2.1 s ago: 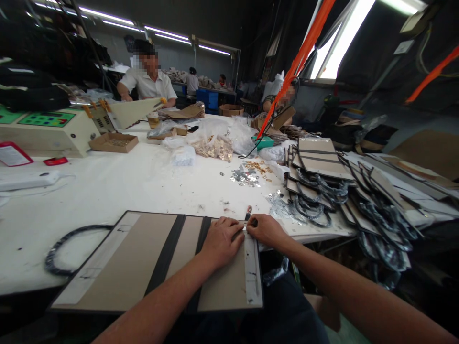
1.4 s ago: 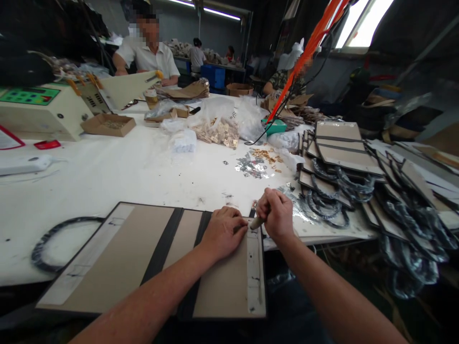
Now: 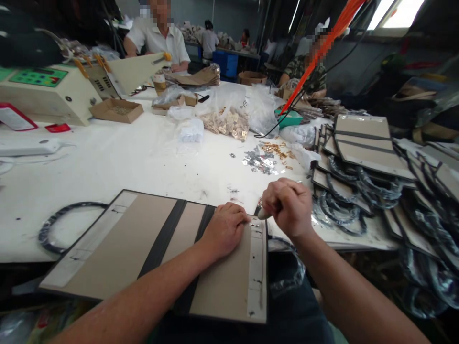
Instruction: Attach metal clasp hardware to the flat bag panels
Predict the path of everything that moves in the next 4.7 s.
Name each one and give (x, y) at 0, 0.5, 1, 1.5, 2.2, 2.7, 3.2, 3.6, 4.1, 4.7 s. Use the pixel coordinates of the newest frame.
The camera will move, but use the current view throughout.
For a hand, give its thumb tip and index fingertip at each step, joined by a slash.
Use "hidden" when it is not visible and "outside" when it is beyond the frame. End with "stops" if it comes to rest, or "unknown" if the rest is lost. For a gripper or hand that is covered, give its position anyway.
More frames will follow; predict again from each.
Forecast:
black and beige bag panel with handles: (165, 251) (166, 251) (166, 249) (168, 253) (166, 252) (165, 244) (164, 246) (166, 255) (170, 240) (172, 249)
wooden-handled hand tool: (267, 211) (266, 222) (266, 218) (267, 214) (277, 201) (260, 206) (284, 225) (260, 247) (252, 241) (298, 250)
left hand: (240, 221)/(251, 222) (241, 221)/(252, 222) (240, 221)/(253, 220) (236, 334)/(258, 273) (240, 313)/(260, 261) (243, 311)/(259, 259) (242, 308)/(259, 259) (238, 303)/(258, 256) (231, 267)/(251, 255) (242, 313)/(259, 261)
right hand: (266, 185)/(272, 207) (268, 194)/(274, 214) (257, 225)/(254, 219) (258, 224)/(257, 220) (267, 185)/(270, 203) (257, 186)/(262, 206) (264, 220)/(270, 233) (256, 245)/(252, 245) (254, 244)/(247, 244) (295, 217)/(288, 217)

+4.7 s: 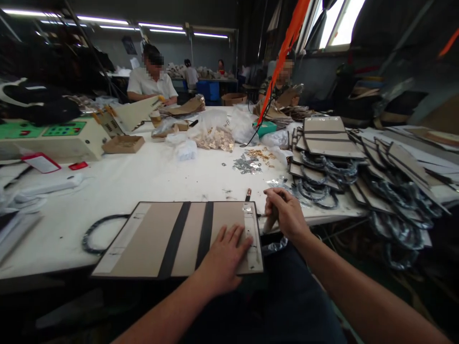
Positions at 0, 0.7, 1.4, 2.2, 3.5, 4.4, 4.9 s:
wooden-handled hand tool: (272, 217) (258, 215) (257, 215) (259, 217) (256, 221) (281, 194) (259, 171)
right hand: (265, 194)/(264, 197) (272, 190)/(271, 203) (270, 192)/(270, 204) (275, 191)/(274, 206) (266, 198)/(268, 212) (291, 168)/(290, 183) (257, 175)/(256, 173)

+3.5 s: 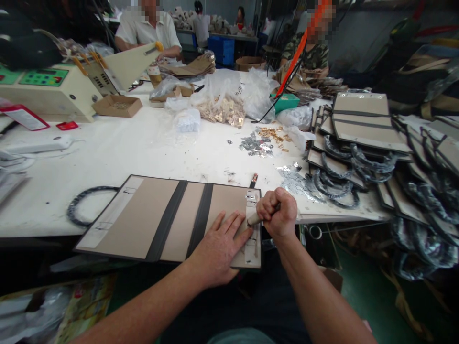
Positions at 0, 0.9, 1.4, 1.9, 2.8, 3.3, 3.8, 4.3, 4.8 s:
wooden-handled hand tool: (260, 216) (299, 188) (269, 153) (266, 148) (260, 213) (259, 213) (265, 212) (270, 213) (258, 213)
right hand: (277, 189)/(276, 206) (324, 154)/(316, 175) (266, 158)/(265, 156) (261, 154)/(264, 154) (248, 220)/(250, 219) (253, 220)/(250, 220) (255, 218)/(251, 213) (285, 180)/(285, 200) (284, 188)/(280, 207)

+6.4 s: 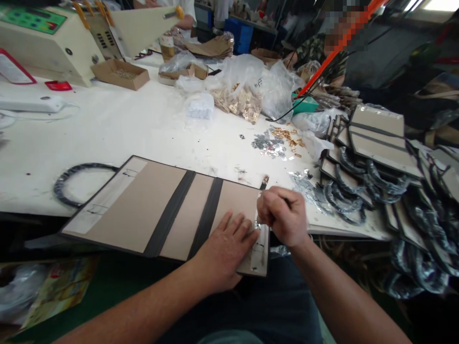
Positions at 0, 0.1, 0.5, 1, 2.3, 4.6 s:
black and beige bag panel with handles: (178, 214) (180, 216) (180, 215) (173, 298) hidden hidden
wooden-handled hand tool: (267, 216) (267, 220) (296, 221) (360, 292) hidden hidden
left hand: (244, 275)/(260, 233) (245, 276)/(260, 234) (245, 277)/(261, 235) (222, 286)/(225, 228) unknown
right hand: (265, 193)/(270, 217) (272, 194)/(276, 217) (280, 207)/(283, 229) (339, 273)/(321, 271) unknown

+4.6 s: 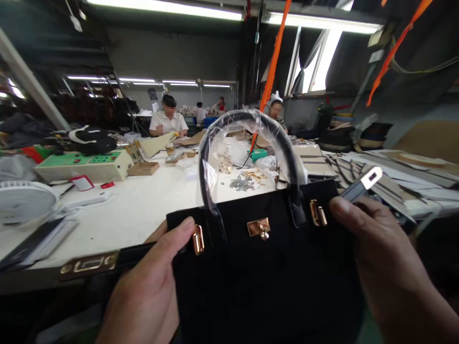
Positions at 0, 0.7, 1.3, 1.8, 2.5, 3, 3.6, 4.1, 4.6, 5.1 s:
black and beige bag panel with handles: (267, 291) (238, 240) (235, 239) (231, 238) (230, 236) (232, 229) (271, 245) (294, 228) (258, 228) (260, 232)
wooden-handled hand tool: hidden hidden (248, 213) (242, 229) (239, 229) (243, 233) (283, 200) (278, 165) (225, 205) (231, 199)
small metal backing plate: hidden hidden hidden hidden hidden hidden hidden (240, 206) (223, 236) (227, 236)
left hand: (189, 217)/(189, 202) (219, 214)/(222, 209) (221, 218)/(227, 214) (224, 217)/(227, 215) (221, 216)/(227, 213) (217, 206)/(222, 204) (254, 197)/(238, 171) (217, 217)/(222, 209) (222, 243)/(227, 242) (225, 241)/(229, 241)
right hand: (323, 199)/(312, 209) (252, 209)/(262, 219) (254, 207)/(248, 212) (240, 237)/(235, 231) (238, 233)/(233, 229) (233, 231)/(229, 224) (264, 201)/(261, 190) (269, 184)/(266, 182) (226, 214)/(220, 212) (223, 203)/(224, 203)

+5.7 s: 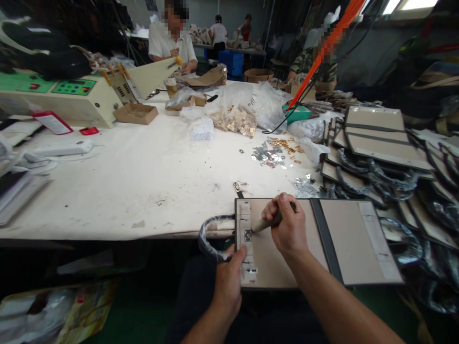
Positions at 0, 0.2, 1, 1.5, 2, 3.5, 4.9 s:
black and beige bag panel with handles: (314, 242) (315, 246) (306, 249) (300, 242) (315, 249) (303, 246) (297, 255)
wooden-handled hand tool: (269, 222) (277, 220) (246, 232) (239, 223) (273, 211) (267, 229) (300, 189)
left hand: (249, 247)/(248, 240) (248, 246)/(248, 240) (245, 248)/(248, 245) (243, 246)/(247, 244) (245, 251)/(247, 243) (236, 225)/(240, 209) (239, 230)/(242, 210)
right hand: (284, 194)/(279, 207) (298, 192)/(290, 212) (250, 206)/(256, 225) (232, 209)/(244, 228) (252, 207)/(261, 220) (254, 228)/(249, 221) (298, 195)/(293, 190)

